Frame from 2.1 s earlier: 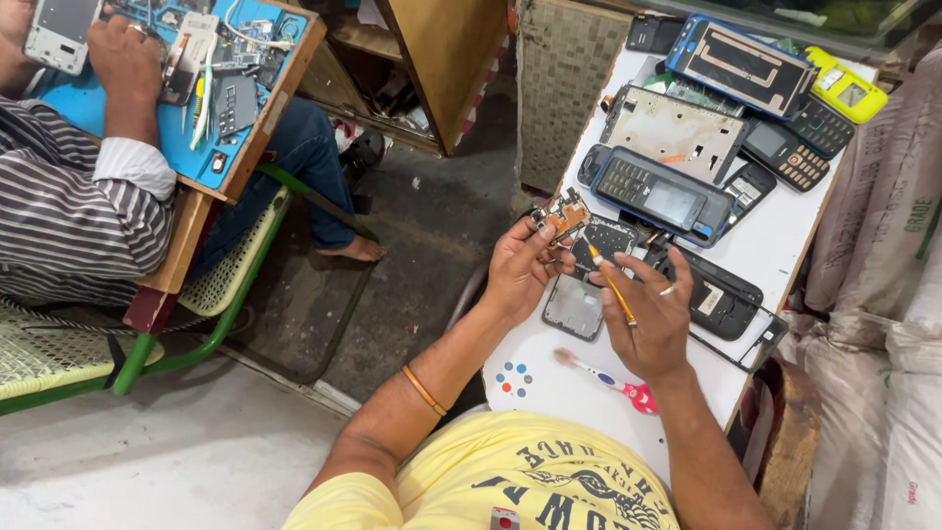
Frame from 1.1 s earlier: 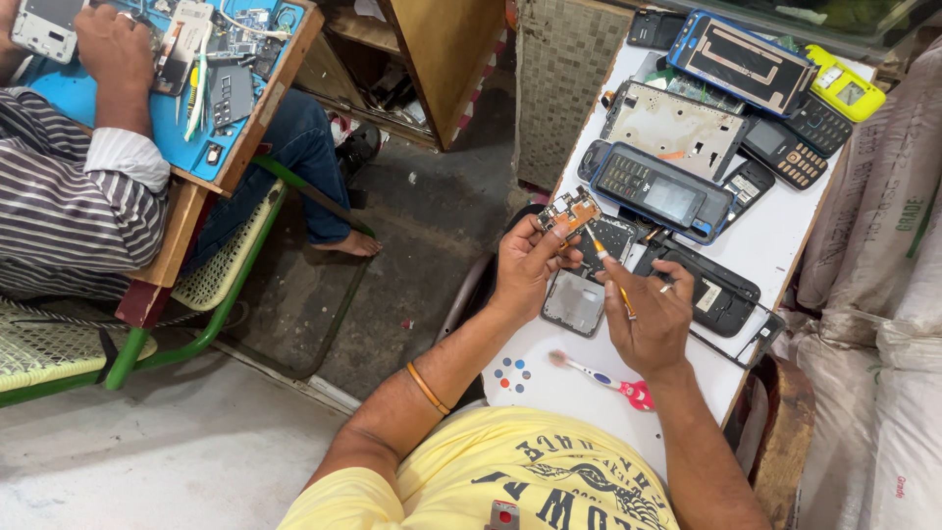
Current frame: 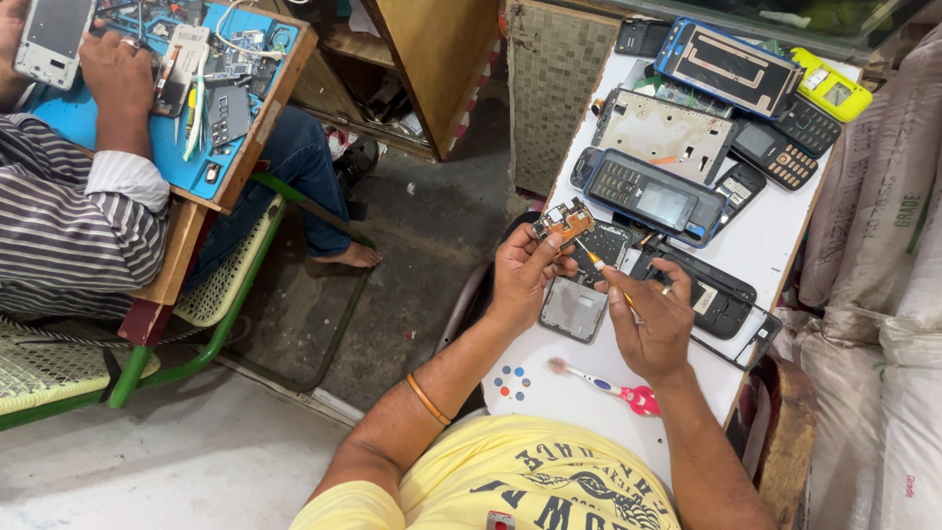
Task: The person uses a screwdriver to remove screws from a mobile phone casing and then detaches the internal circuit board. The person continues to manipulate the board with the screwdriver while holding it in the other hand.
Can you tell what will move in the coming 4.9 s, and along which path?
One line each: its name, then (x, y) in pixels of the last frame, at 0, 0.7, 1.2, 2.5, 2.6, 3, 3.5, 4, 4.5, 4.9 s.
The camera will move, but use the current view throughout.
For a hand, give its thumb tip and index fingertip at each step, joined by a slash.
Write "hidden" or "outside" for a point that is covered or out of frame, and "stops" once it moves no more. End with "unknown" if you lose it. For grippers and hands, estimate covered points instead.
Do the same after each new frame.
left hand: (554, 237)/(552, 243) (555, 241)/(554, 246) (554, 242)/(553, 247) (549, 238)/(551, 247) (550, 239)/(551, 248) (553, 242)/(554, 247) (553, 242)/(554, 247) (567, 252)/(571, 243) (574, 254)/(577, 249) (576, 256)/(577, 252)

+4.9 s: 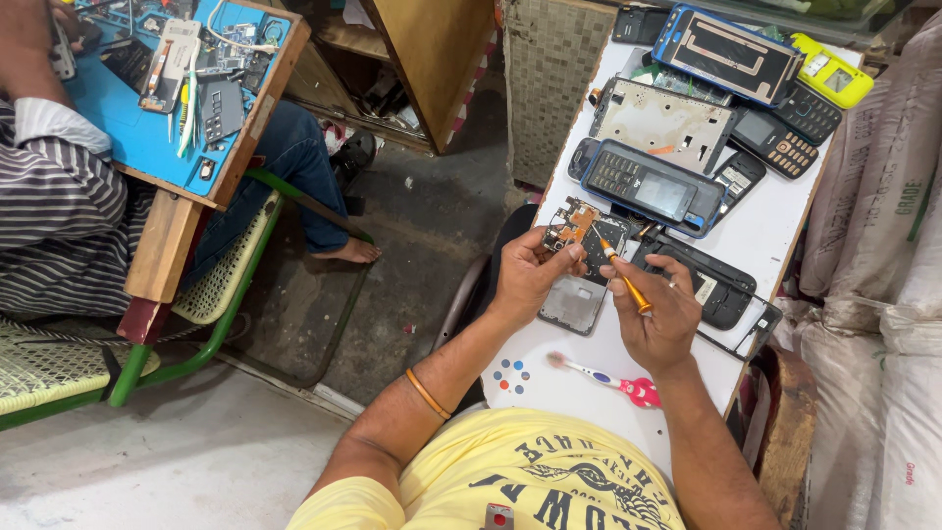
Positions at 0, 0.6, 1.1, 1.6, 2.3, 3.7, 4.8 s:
small phone circuit board with copper patch: (571, 227) (569, 229) (569, 229) (573, 240) (600, 252) (564, 237) (577, 245)
orange precision screwdriver: (620, 268) (629, 271) (624, 273) (684, 260) (652, 258) (607, 284) (596, 285)
left hand: (575, 249)/(577, 245) (575, 249)/(576, 243) (575, 250)/(577, 244) (578, 258)/(578, 250) (605, 287)/(590, 217) (533, 214)/(595, 213) (548, 225)/(599, 214)
right hand: (613, 281)/(617, 265) (627, 280)/(627, 267) (623, 282)/(622, 271) (664, 266)/(662, 248) (617, 276)/(633, 272) (605, 307)/(599, 271) (587, 299)/(593, 274)

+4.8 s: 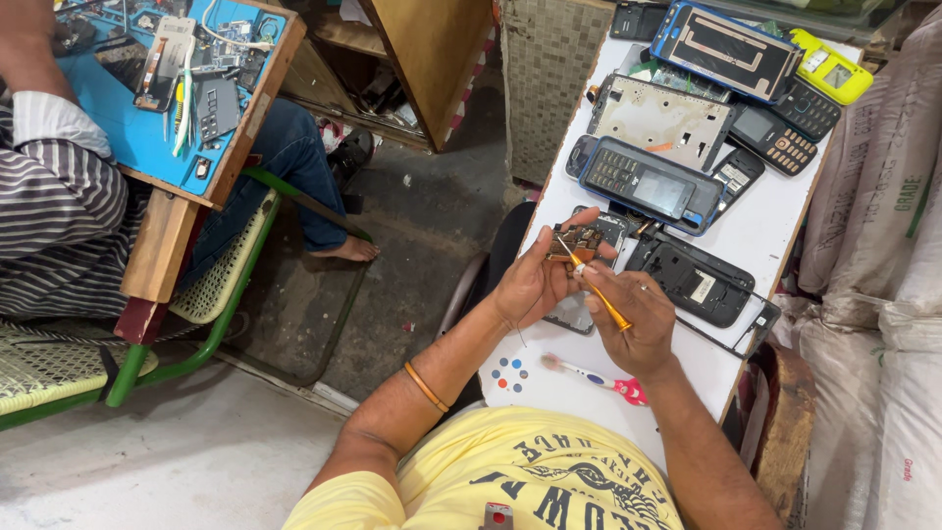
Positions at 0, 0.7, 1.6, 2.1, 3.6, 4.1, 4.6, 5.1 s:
small phone circuit board with copper patch: (574, 244) (577, 238) (575, 243) (575, 240) (563, 234) stops
orange precision screwdriver: (593, 284) (591, 280) (597, 280) (596, 280) (625, 272) stops
left hand: (544, 224)/(595, 213) (544, 224)/(595, 211) (546, 227)/(594, 214) (542, 225)/(591, 215) (528, 214)/(593, 222) stops
right hand: (584, 299)/(589, 273) (587, 293)/(590, 271) (590, 294)/(593, 272) (589, 292)/(592, 268) (617, 278)/(619, 256) stops

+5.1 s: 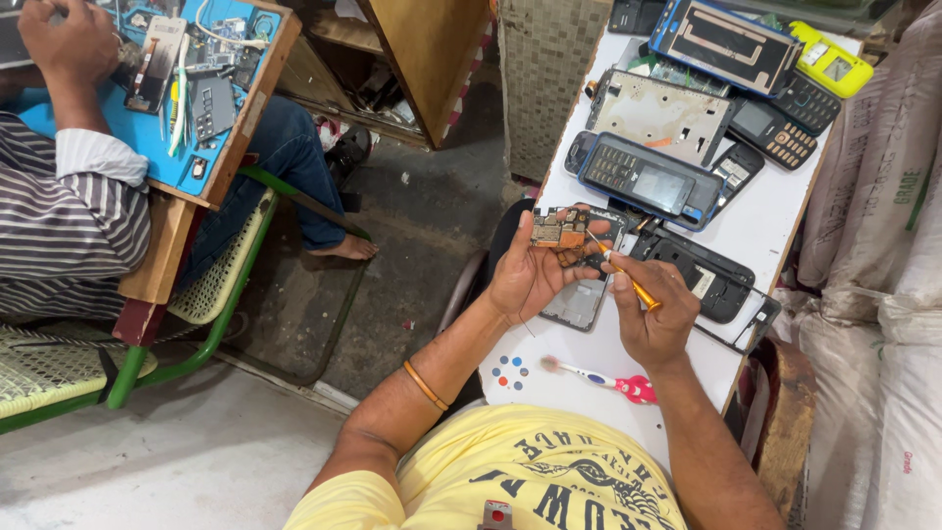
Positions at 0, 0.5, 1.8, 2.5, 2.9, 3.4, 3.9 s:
small phone circuit board with copper patch: (559, 228) (566, 232) (567, 231) (551, 221) (550, 222) (586, 242) (613, 241)
orange precision screwdriver: (623, 269) (625, 269) (606, 276) (618, 277) (650, 270) (638, 253) (667, 252)
left hand: (522, 212)/(584, 210) (531, 218)/(590, 207) (532, 213)/(594, 209) (515, 204)/(570, 191) (513, 205)/(566, 191) (548, 221)/(610, 212) (573, 242)/(595, 239)
right hand: (616, 272)/(616, 254) (619, 273)/(619, 255) (598, 285)/(602, 263) (612, 280)/(609, 264) (630, 273)/(624, 257) (620, 269)/(613, 261) (646, 262)/(640, 261)

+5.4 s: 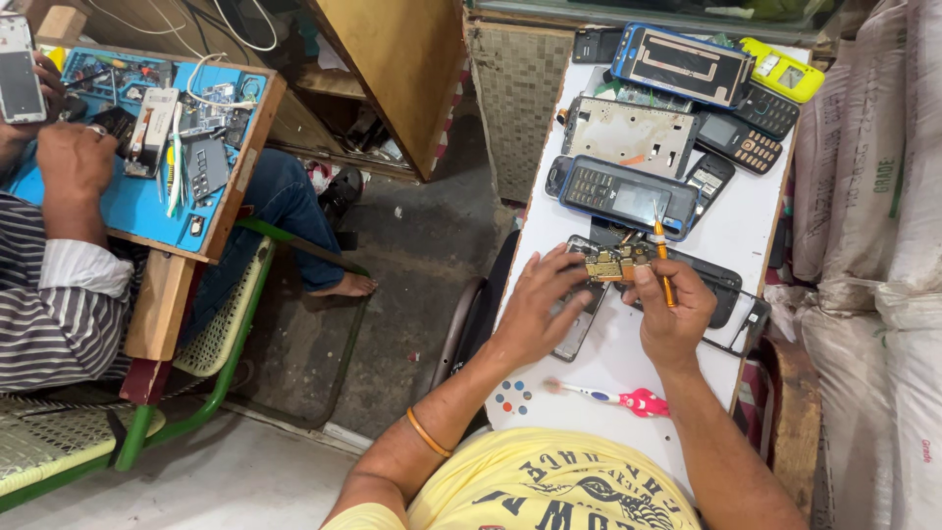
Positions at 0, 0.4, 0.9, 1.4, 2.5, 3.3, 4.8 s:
small phone circuit board with copper patch: (618, 264) (601, 268) (591, 270) (576, 279) (579, 283) (582, 287) (586, 275)
orange precision screwdriver: (662, 253) (647, 257) (636, 260) (622, 264) (611, 268) (621, 259) (630, 249)
left hand: (588, 300)/(588, 274) (579, 294)/(573, 274) (563, 285)/(569, 276) (571, 293)/(577, 283) (565, 288)/(571, 280) (557, 283)/(562, 277) (554, 259)/(567, 262)
right hand: (643, 272)/(640, 270) (627, 277)/(627, 274) (612, 283)/(614, 270) (600, 290)/(600, 279) (587, 297)/(590, 281) (601, 289)/(598, 282) (622, 272)/(611, 264)

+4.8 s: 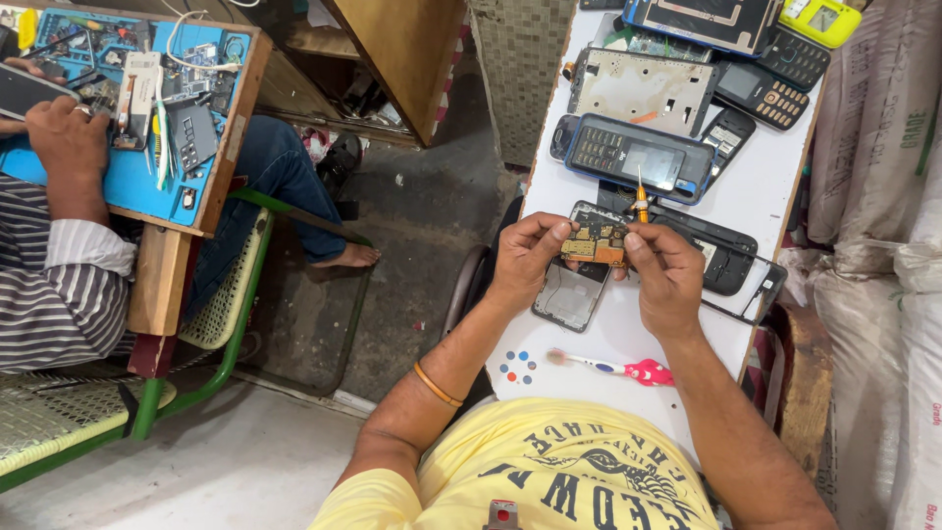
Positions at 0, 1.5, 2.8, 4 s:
left hand: (561, 227)/(575, 229) (557, 226)/(572, 226) (577, 248)/(580, 237) (574, 241)/(573, 240)
right hand: (632, 240)/(621, 231) (615, 252)/(615, 240) (625, 250)/(624, 250) (611, 256)/(617, 244)

